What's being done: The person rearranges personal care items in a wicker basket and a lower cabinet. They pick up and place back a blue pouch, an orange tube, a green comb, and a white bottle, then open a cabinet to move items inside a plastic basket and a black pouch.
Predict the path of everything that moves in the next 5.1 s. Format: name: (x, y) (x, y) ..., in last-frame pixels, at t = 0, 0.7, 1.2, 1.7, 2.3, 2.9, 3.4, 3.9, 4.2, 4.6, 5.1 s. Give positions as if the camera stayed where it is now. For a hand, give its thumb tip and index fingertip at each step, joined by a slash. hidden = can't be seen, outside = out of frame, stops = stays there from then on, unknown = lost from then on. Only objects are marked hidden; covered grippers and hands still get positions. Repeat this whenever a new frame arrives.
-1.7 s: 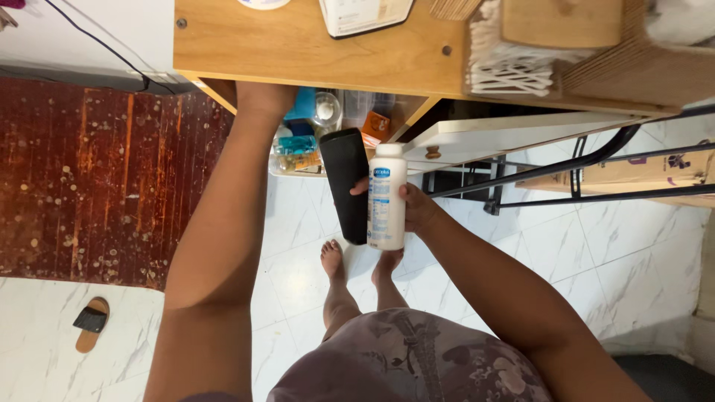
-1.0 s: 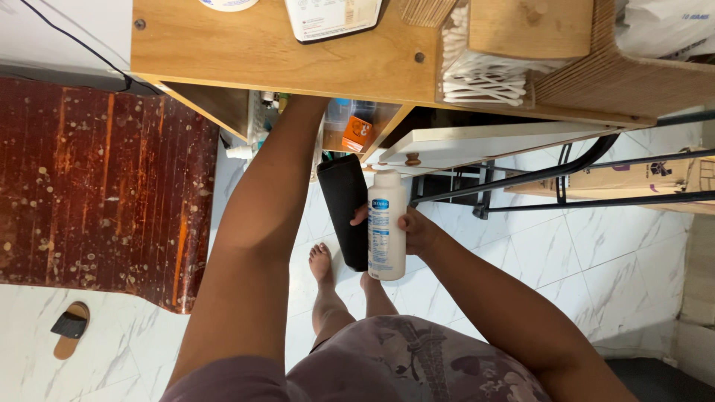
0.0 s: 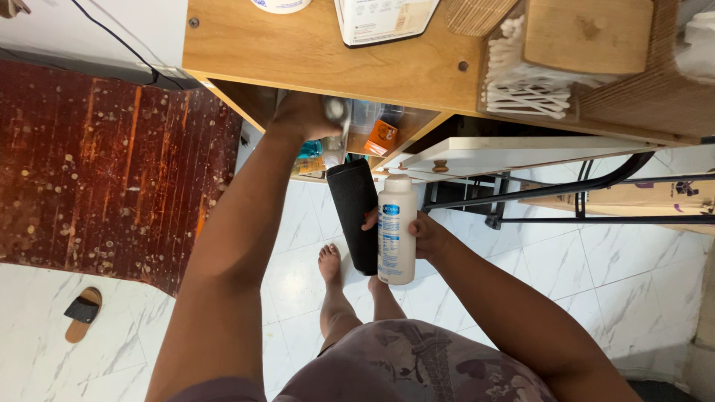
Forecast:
white powder bottle with blue label: (397, 231) (405, 227) (403, 229) (405, 228) (406, 224) (411, 223) (412, 221) (412, 219) (418, 219) stops
black cylindrical speaker: (355, 216) (363, 211) (362, 213) (365, 212) (366, 209) (370, 207) (372, 205) (372, 203) (379, 201) stops
teal and yellow packet: (309, 148) (309, 148) (309, 148) (309, 148) (309, 148) (309, 148) (309, 148) (309, 148) (309, 148) (315, 142) (321, 134)
clear bottle with silver top: (334, 111) (333, 104) hidden hidden (330, 97) hidden hidden hidden hidden (341, 144) (344, 123)
left hand: (337, 137)/(323, 92) (314, 96)/(314, 77) (326, 90)/(319, 82) (324, 89)/(319, 75) (321, 39)/(314, 14) (321, 100)/(317, 88) (327, 75)/(319, 49) (321, 53)/(313, 19) (314, 88)/(309, 52) (330, 159)/(347, 126) (343, 117)/(328, 100)
right hand: (414, 226)/(373, 217) (421, 224)/(380, 211) (421, 226)/(381, 217) (423, 225)/(383, 217) (425, 221)/(384, 210) (430, 217)/(387, 212) (431, 217)/(389, 210) (431, 215)/(390, 211) (438, 215)/(395, 211) stops

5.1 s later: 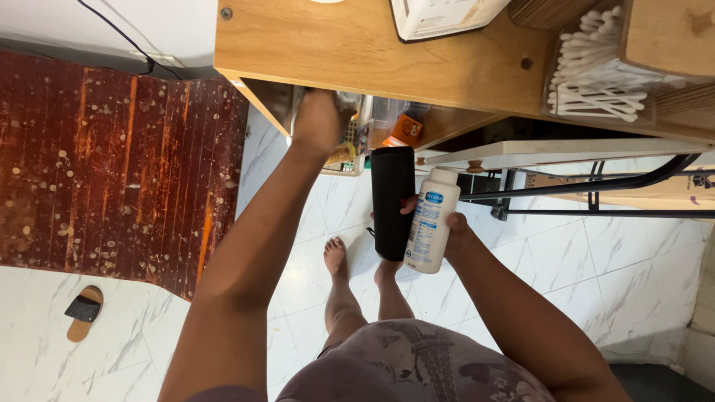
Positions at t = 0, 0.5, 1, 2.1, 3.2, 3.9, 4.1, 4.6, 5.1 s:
white roll-on deodorant: hidden hidden hidden hidden (336, 106) (329, 105) (328, 102) (336, 138) (288, 1)
clear bottle with silver top: (355, 120) (359, 93) stops
left hand: (351, 115)/(336, 97) (322, 134)/(321, 127) (345, 130)/(345, 119) (325, 102)/(319, 81) (323, 110)/(325, 105) (319, 94)/(319, 76) (323, 98)/(320, 84) (336, 152)/(333, 123) (311, 43)/(267, 23)

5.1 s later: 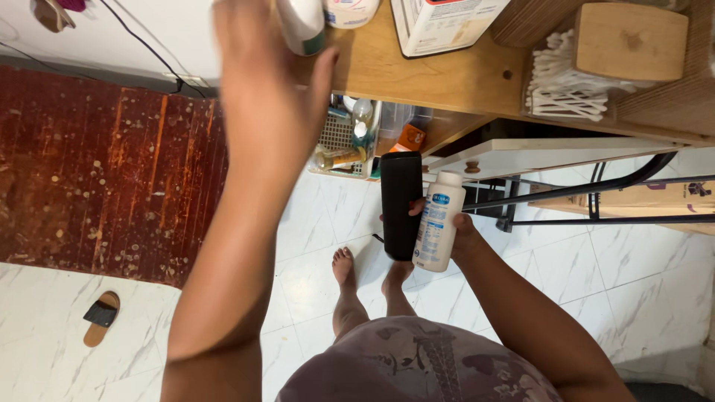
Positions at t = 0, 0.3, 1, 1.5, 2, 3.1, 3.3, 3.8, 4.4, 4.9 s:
white roll-on deodorant: (302, 25) (279, 33) stops
small yellow bottle: (341, 159) (346, 157) hidden hidden (330, 115) stops
small white spray bottle: hidden hidden hidden hidden hidden (325, 145) (323, 141) (317, 131) stops
left hand: (320, 58)/(284, 42) (331, 176)/(332, 163) (343, 104)/(339, 97) (321, 122)/(324, 120) (324, 149)/(325, 150) (323, 135)/(322, 131) (324, 142)/(325, 145) (328, 164)/(329, 164) (349, 54)/(345, 42) (344, 31)/(334, 19)

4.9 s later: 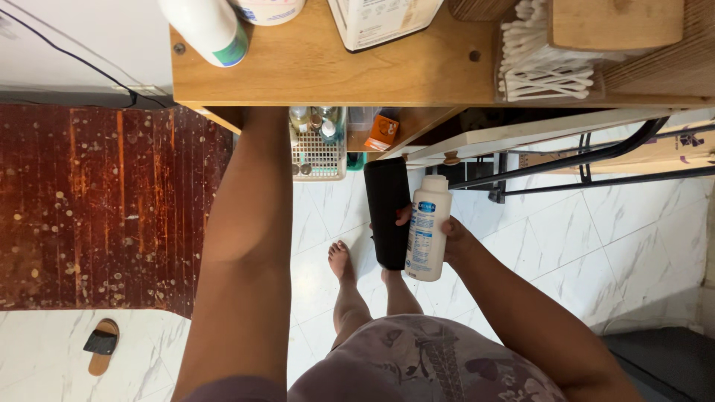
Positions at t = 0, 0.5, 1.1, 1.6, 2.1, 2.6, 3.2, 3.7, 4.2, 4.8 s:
white powder bottle with blue label: (428, 229) (410, 234) (359, 254) (287, 205) (279, 182) (270, 173) stops
black cylindrical speaker: (388, 213) (369, 218) (301, 241) (241, 273) (265, 272) (270, 262) (260, 266) (272, 256) (280, 249) (277, 236)
orange box: (381, 133) (381, 133) (381, 133) (381, 133) (381, 133) (371, 138) (342, 156) (315, 174) (312, 175) (310, 165)
left hand: (302, 27)/(289, 14) (314, 186)/(314, 175) (296, 220)/(310, 196) (247, 251)/(262, 227) (276, 250)/(285, 229) (278, 243)/(285, 211) (267, 248)/(274, 212) (281, 239)/(285, 208) (286, 233)/(290, 203) (287, 217)/(293, 194)
right hand: (449, 227)/(404, 222) (433, 224)/(390, 221) (393, 227)/(350, 223) (297, 206)/(304, 169) (301, 183)/(301, 148) (349, 176)/(344, 147) (353, 175)/(353, 156) (309, 190)/(294, 169) (306, 190)/(291, 169) (314, 178)/(289, 158)

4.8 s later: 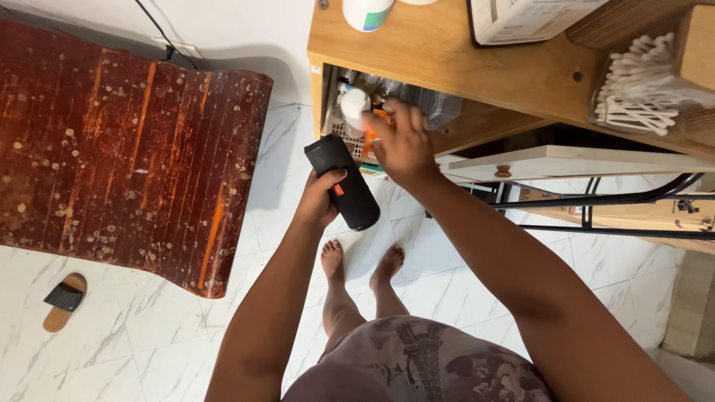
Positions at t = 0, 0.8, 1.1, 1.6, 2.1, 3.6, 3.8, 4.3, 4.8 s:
black cylindrical speaker: (342, 183) (346, 176) (339, 182) (356, 175) (396, 107) (344, 51) stops
orange box: (374, 132) (367, 115) stops
white roll-on deodorant: (368, 12) (368, 12) (368, 12) (458, 16) (491, 174) (477, 164) (459, 151) (429, 170) (412, 179)
white cabinet door: (575, 164) (575, 164) (575, 164) (575, 164) (575, 164) (578, 141) (556, 129) (536, 122) (536, 122)
left hand: (342, 173)/(347, 156) (351, 167)/(351, 150) (343, 168)/(349, 159) (373, 169)/(372, 155) (435, 81)/(432, 60) (377, 113)/(388, 99) (329, 146)/(335, 145) (337, 206)/(336, 207) (358, 154)/(360, 154)
right hand: (378, 143)/(367, 115) (388, 127)/(394, 98) (383, 33)/outside (428, 38)/outside (478, 175)/(494, 146) (462, 178)/(469, 151) (449, 166)/(454, 140) (421, 168)/(418, 153) (409, 175)/(405, 166)

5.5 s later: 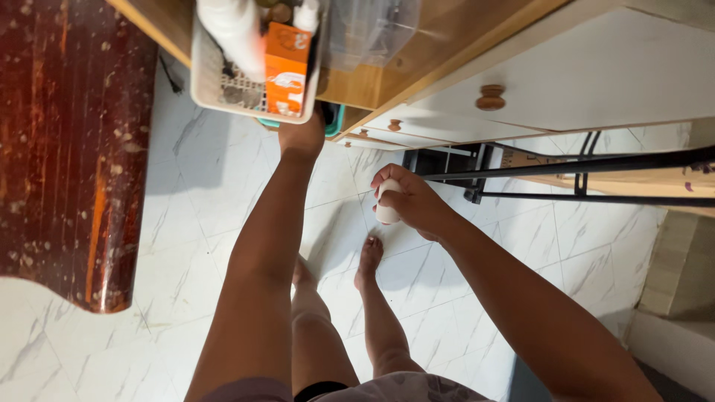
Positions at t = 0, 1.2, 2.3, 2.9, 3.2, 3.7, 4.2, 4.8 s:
white roll-on deodorant: (389, 201) (383, 213) (369, 256) (381, 257) (382, 257) (385, 257) (376, 252) (374, 248)
black glasses case: hidden hidden (307, 238) (342, 223) (345, 217) (346, 218) (360, 223) (334, 209)
left hand: (315, 110)/(313, 102) (326, 65)/(318, 55) (264, 193)/(232, 190) outside outside outside outside outside
right hand: (382, 201)/(376, 189) (369, 207)/(368, 201) (352, 240)/(332, 211) (357, 234)/(347, 209) (358, 234)/(348, 213) (360, 234)/(351, 214) (353, 227)/(343, 211) (351, 224)/(344, 206)

